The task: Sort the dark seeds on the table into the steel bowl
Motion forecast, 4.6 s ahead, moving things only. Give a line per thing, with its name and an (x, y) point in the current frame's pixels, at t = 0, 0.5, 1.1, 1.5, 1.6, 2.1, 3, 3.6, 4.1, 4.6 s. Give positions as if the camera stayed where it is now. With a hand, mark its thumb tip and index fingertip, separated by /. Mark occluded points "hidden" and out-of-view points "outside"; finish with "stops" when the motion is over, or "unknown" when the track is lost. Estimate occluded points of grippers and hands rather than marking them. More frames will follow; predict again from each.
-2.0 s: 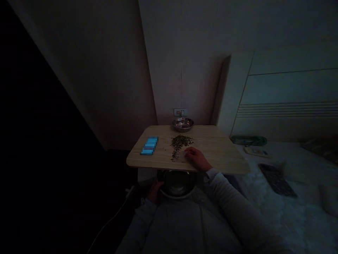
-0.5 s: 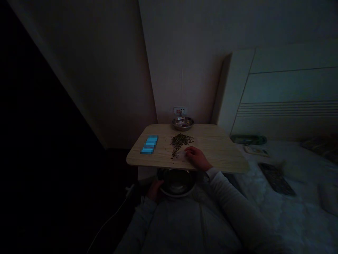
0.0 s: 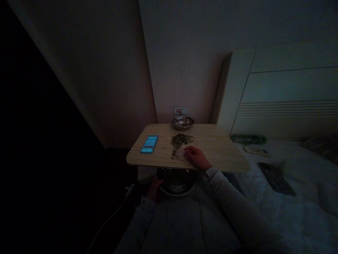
clear plastic scraper: (181, 155) (179, 155) (181, 159) (186, 158) (184, 160) (186, 158) (188, 157) (187, 154) (199, 145) (185, 146)
right hand: (186, 154)/(183, 152) (183, 154)/(181, 152) (187, 157)/(185, 155) (191, 159)/(190, 158) (189, 160)/(187, 159) (191, 159)/(188, 159) (193, 157)/(191, 157) (192, 155)/(189, 155) (204, 145)/(203, 142) (187, 147)/(186, 145)

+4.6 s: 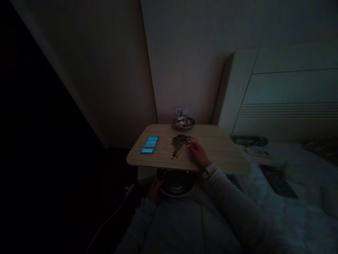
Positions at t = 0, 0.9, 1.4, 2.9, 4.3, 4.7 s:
clear plastic scraper: (185, 147) (177, 153) (176, 154) (174, 160) (180, 153) (185, 149)
left hand: (165, 186)/(163, 182) (164, 181)/(164, 179) (164, 183)/(162, 181) (163, 186)/(161, 182) (164, 188)/(163, 183) (165, 185)/(164, 174)
right hand: (187, 147)/(186, 145) (181, 153)/(178, 150) (182, 154)/(178, 151) (181, 157)/(176, 154) (186, 150)/(182, 149) (190, 149)/(187, 145)

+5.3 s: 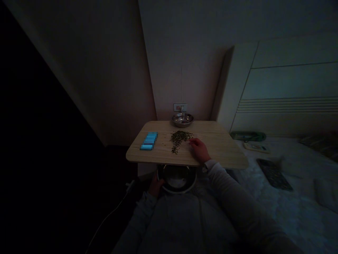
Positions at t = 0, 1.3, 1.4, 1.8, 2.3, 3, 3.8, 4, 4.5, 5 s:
clear plastic scraper: (185, 145) hidden hidden (183, 150) (183, 151) (183, 152) (181, 156) (180, 157) (183, 152) (184, 153)

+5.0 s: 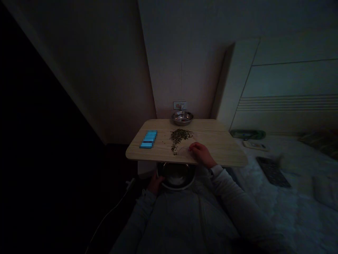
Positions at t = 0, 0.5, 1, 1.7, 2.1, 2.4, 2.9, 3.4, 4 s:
clear plastic scraper: (184, 151) (184, 149) (185, 148) (181, 152) (182, 151) (181, 151) (180, 152) (178, 154) (178, 157)
right hand: (191, 149)/(190, 150) (190, 148)/(189, 149) (191, 148)/(189, 149) (189, 152)/(186, 152) (190, 150)/(187, 150) (189, 151)/(186, 151) (189, 151)/(186, 151) (187, 153)/(183, 153) (187, 154)/(184, 155)

